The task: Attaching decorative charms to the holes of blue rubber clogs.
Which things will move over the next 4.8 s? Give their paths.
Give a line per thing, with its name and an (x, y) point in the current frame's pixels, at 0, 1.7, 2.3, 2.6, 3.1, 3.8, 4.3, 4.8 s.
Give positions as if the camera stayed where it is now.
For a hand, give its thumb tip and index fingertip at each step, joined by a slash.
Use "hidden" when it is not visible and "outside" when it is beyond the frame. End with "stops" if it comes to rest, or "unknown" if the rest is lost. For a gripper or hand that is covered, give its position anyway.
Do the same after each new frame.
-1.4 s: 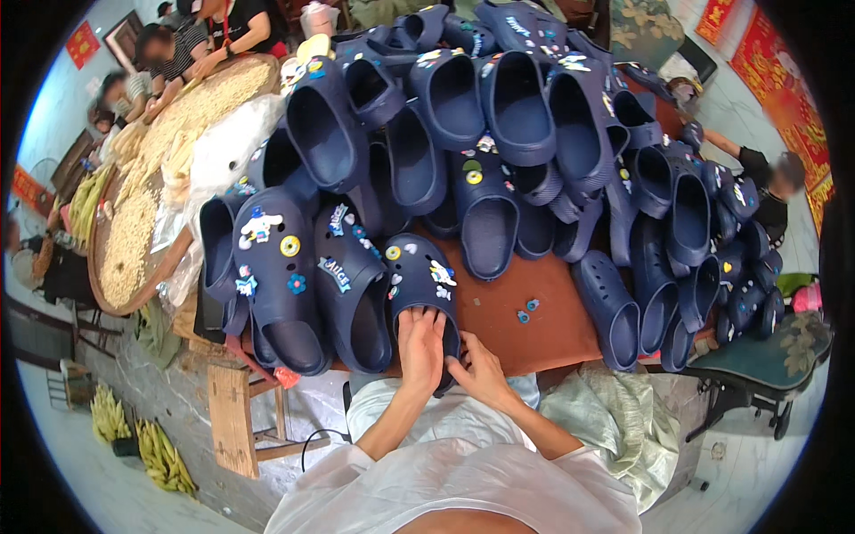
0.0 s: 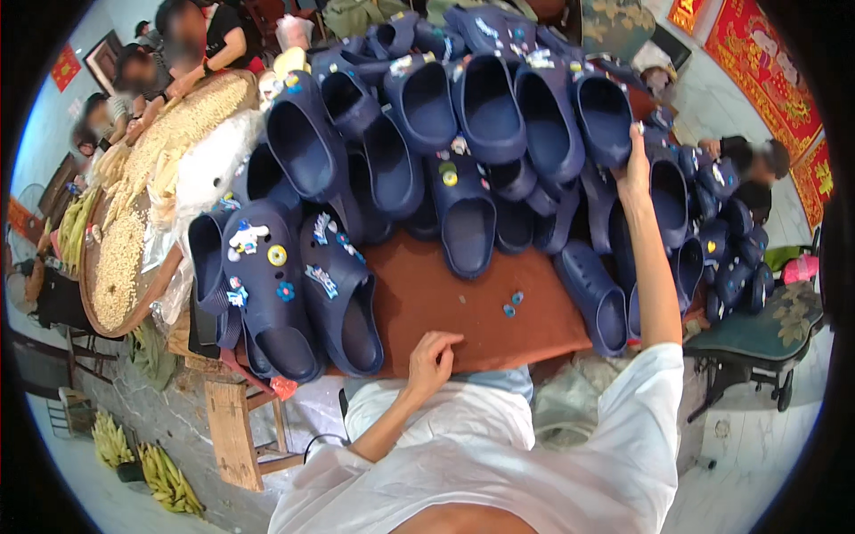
small navy clog: (592, 296) (525, 330) (436, 312) (430, 322) stops
small pink and teal charm: (509, 310) hidden (417, 312) (432, 325) (460, 313) hidden hidden (460, 303)
left hand: (446, 348)/(458, 338) (461, 308)/(463, 300) (410, 310)/(411, 300) (428, 325)/(429, 314) (453, 320)/(452, 307) (456, 324)/(451, 317) (462, 328)/(455, 323) (484, 350)/(456, 323)
right hand: (632, 125)/(619, 125) (504, 359)/(516, 355) (418, 352)/(426, 334) (443, 343)/(440, 331) (470, 313)/(469, 310) (486, 313)/(485, 291) (463, 326)/(457, 314) (462, 305)/(459, 296)

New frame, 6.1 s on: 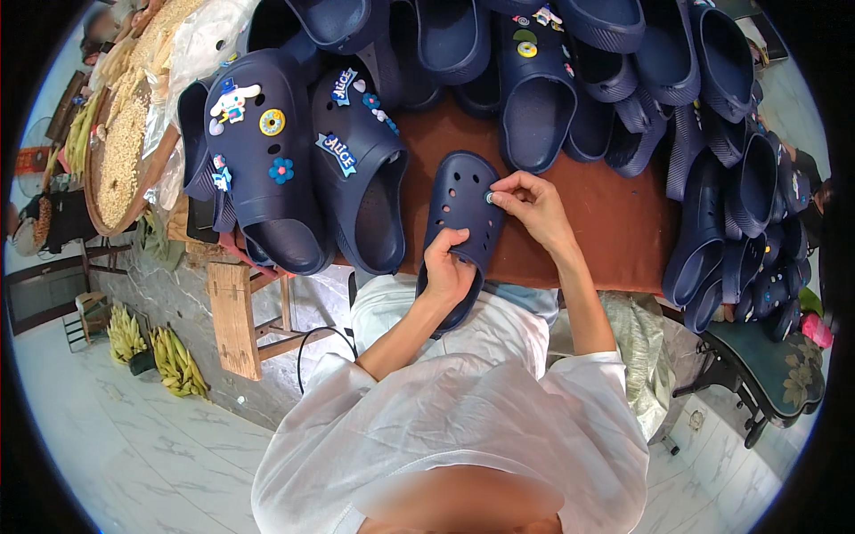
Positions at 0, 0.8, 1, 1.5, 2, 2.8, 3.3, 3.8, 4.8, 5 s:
small navy clog: (460, 234) (455, 243) (455, 245) (467, 246) (469, 245) (456, 252) (460, 254) (459, 257) (453, 255) (452, 258)
small pink and teal charm: (490, 198) (499, 216) (498, 220) (502, 218) (505, 219) (510, 229) (514, 239) stops
small pink and teal charm: hidden hidden hidden (550, 202) (553, 201) (513, 210) (520, 213) (515, 215) stops
left hand: (461, 230)/(467, 208) (473, 251)/(476, 261) (471, 253)/(477, 261) (458, 238)/(470, 223) (452, 235)/(463, 224) (493, 262)/(495, 252) (496, 271)/(498, 268) (487, 278)/(487, 284) (479, 278)/(482, 269) (485, 286)/(485, 289)
right hand: (493, 197)/(493, 189) (500, 214)/(506, 205) (501, 217)/(510, 204) (554, 195)/(555, 191) (546, 207)/(551, 192) (515, 212)/(514, 198) (518, 219)/(526, 182) (512, 222)/(513, 182) (511, 223)/(517, 212) (514, 227)/(518, 208)

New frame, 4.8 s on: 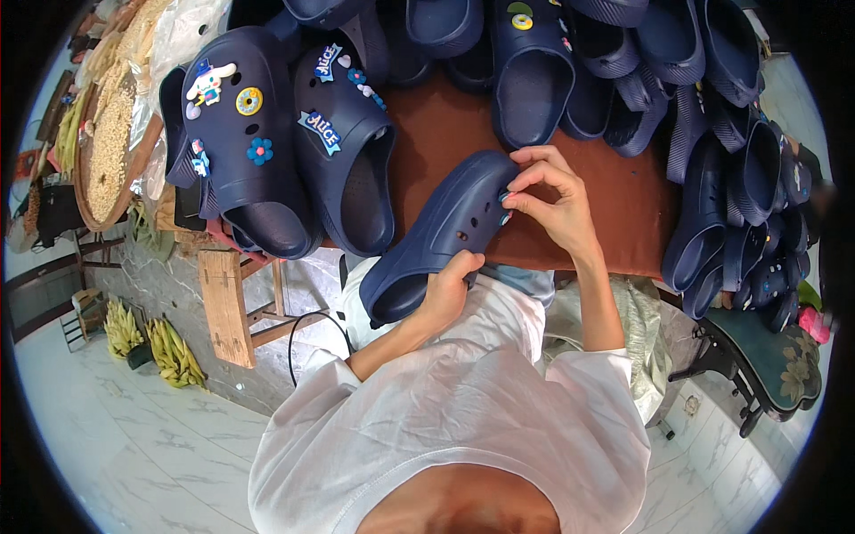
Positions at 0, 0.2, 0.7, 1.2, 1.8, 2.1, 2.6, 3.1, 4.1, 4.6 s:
small navy clog: (445, 235) (443, 238) (444, 244) (452, 201) (431, 196) stops
small pink and teal charm: (506, 219) (505, 222) (509, 231) (488, 173) (456, 127) stops
small pink and teal charm: (505, 198) (510, 197) (515, 203) (457, 141) (417, 111) stops
left hand: (472, 259)/(475, 250) (479, 267)/(478, 270) (481, 279)/(480, 279) (431, 184)/(449, 170) (544, 297)/(549, 274) (584, 352)/(580, 339) (562, 400)/(618, 397) (569, 356)/(634, 324) (583, 293)/(603, 262) (596, 360)/(582, 359)
right hand: (505, 202)/(511, 190) (508, 206)/(512, 186) (506, 210)/(506, 164) (531, 162)/(532, 142) (656, 169)/(661, 166) stops

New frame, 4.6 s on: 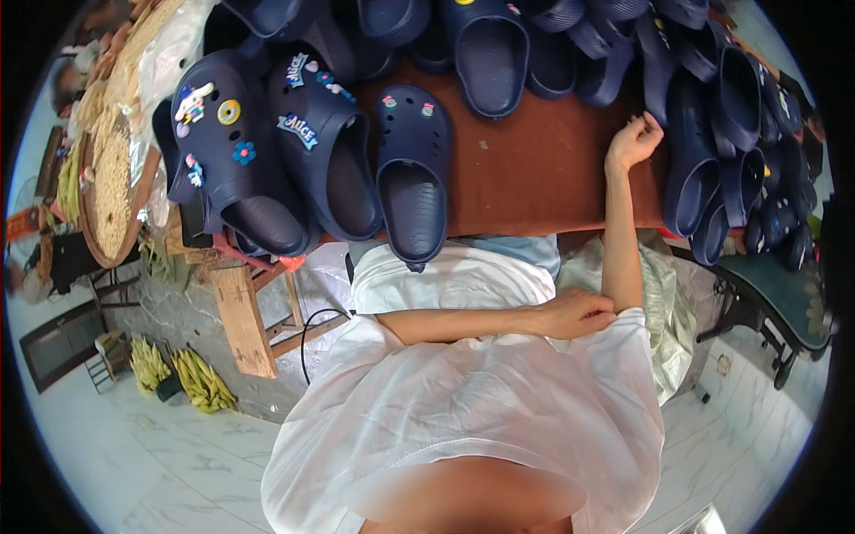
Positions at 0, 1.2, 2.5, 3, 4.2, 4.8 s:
small navy clog: (413, 174) (416, 152) (608, 191) (614, 167) stops
large navy clog: (323, 144) (323, 144) (322, 136) (357, 172) (444, 216) (442, 216)
small pink and teal charm: (427, 109) (427, 109) (646, 157) (644, 128) stops
small pink and teal charm: (389, 100) (389, 100) (630, 130) (625, 104) stops
blue Alice banner charm: (295, 69) (295, 69) (291, 71) (329, 100) hidden hidden
blue Alice banner charm: (297, 131) (297, 131) (295, 132) (321, 174) (416, 204) (415, 200)
blue flower charm: (325, 77) (325, 77) (322, 74) (362, 112) hidden hidden
pale heart charm: (311, 65) (311, 65) (309, 64) (349, 95) hidden hidden
small blue and white cartoon charm: (339, 91) (339, 91) (339, 87) (378, 132) hidden (471, 163)
left hand: (609, 316)/(595, 318) (393, 196)/(379, 167) (321, 151)/(343, 126) (350, 196)/(374, 175) (456, 137)/(470, 120) (469, 133)/(470, 124)
right hand: (640, 117)/(644, 113) (447, 152)/(435, 135) (634, 194)/(640, 183) (632, 177)/(636, 164) (460, 147)/(481, 135) (476, 135)/(484, 132)

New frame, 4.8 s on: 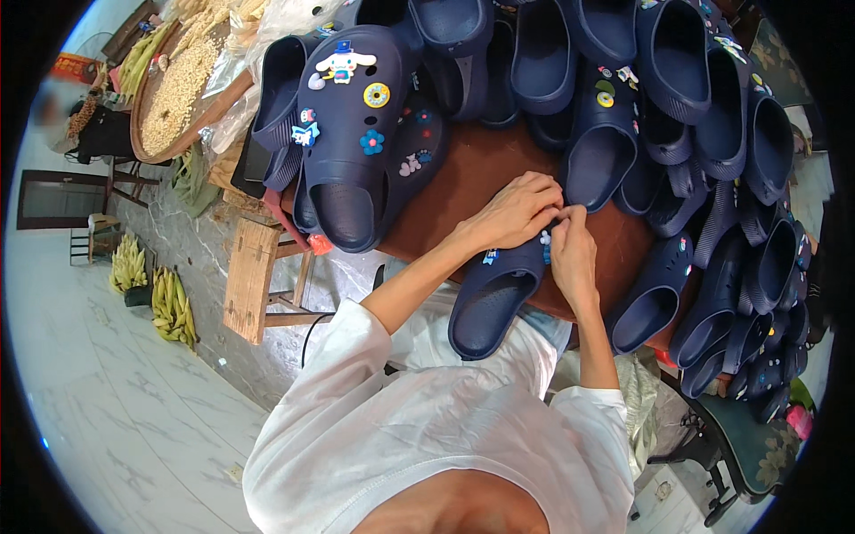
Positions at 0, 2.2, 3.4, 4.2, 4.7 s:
blue Alice banner charm: hidden hidden (530, 208) (527, 190) (523, 183)
left hand: (553, 216)/(555, 208) (542, 196)/(562, 191) (525, 191)/(543, 189) (505, 175)/(524, 158) (504, 174)/(523, 157)
right hand: (556, 220)/(562, 220) (560, 236)/(555, 236) (579, 229)/(584, 233) (516, 201)/(544, 185) (519, 195)/(536, 181)

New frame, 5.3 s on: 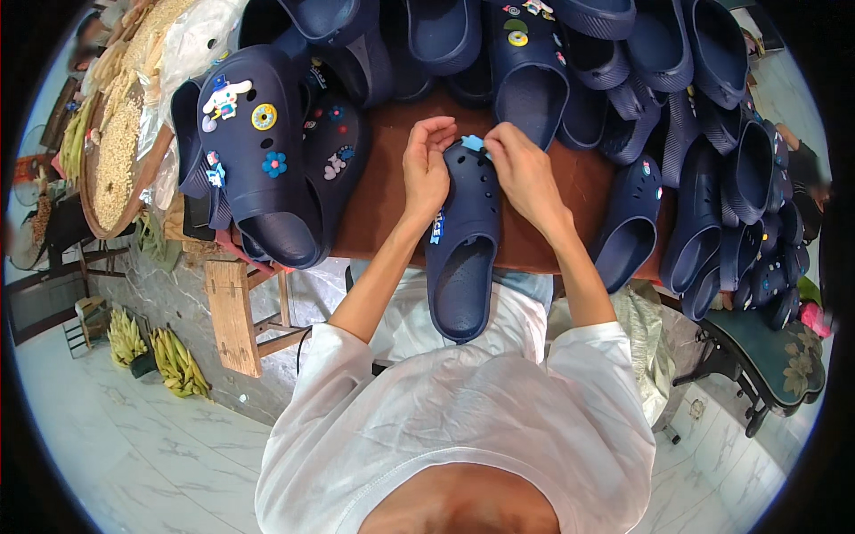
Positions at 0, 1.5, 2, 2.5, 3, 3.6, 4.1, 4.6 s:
large navy clog: (462, 240) (462, 239) (460, 240) (462, 240) (463, 241) (464, 233) (457, 232) (602, 208)
blue Alice banner charm: (473, 143) (536, 176) (536, 176) (536, 176) (536, 176) (536, 176) (536, 176) hidden
blue Alice banner charm: (437, 227) (437, 226) (444, 233) (441, 240) (496, 207) (541, 192) (541, 192) hidden
left hand: (436, 143)/(449, 120) (434, 246)/(444, 204) (436, 237)/(445, 214) (435, 240)/(429, 230) (489, 216)/(493, 199) (461, 251)/(462, 210) (423, 249)/(424, 212) (527, 267)/(540, 237)
right hand: (493, 144)/(496, 142) (468, 215)/(472, 206) (485, 217)/(480, 212) (486, 219)/(477, 213) (502, 208)/(498, 196) (555, 194)/(561, 182) (479, 319)/(501, 272) (584, 319)/(602, 288)

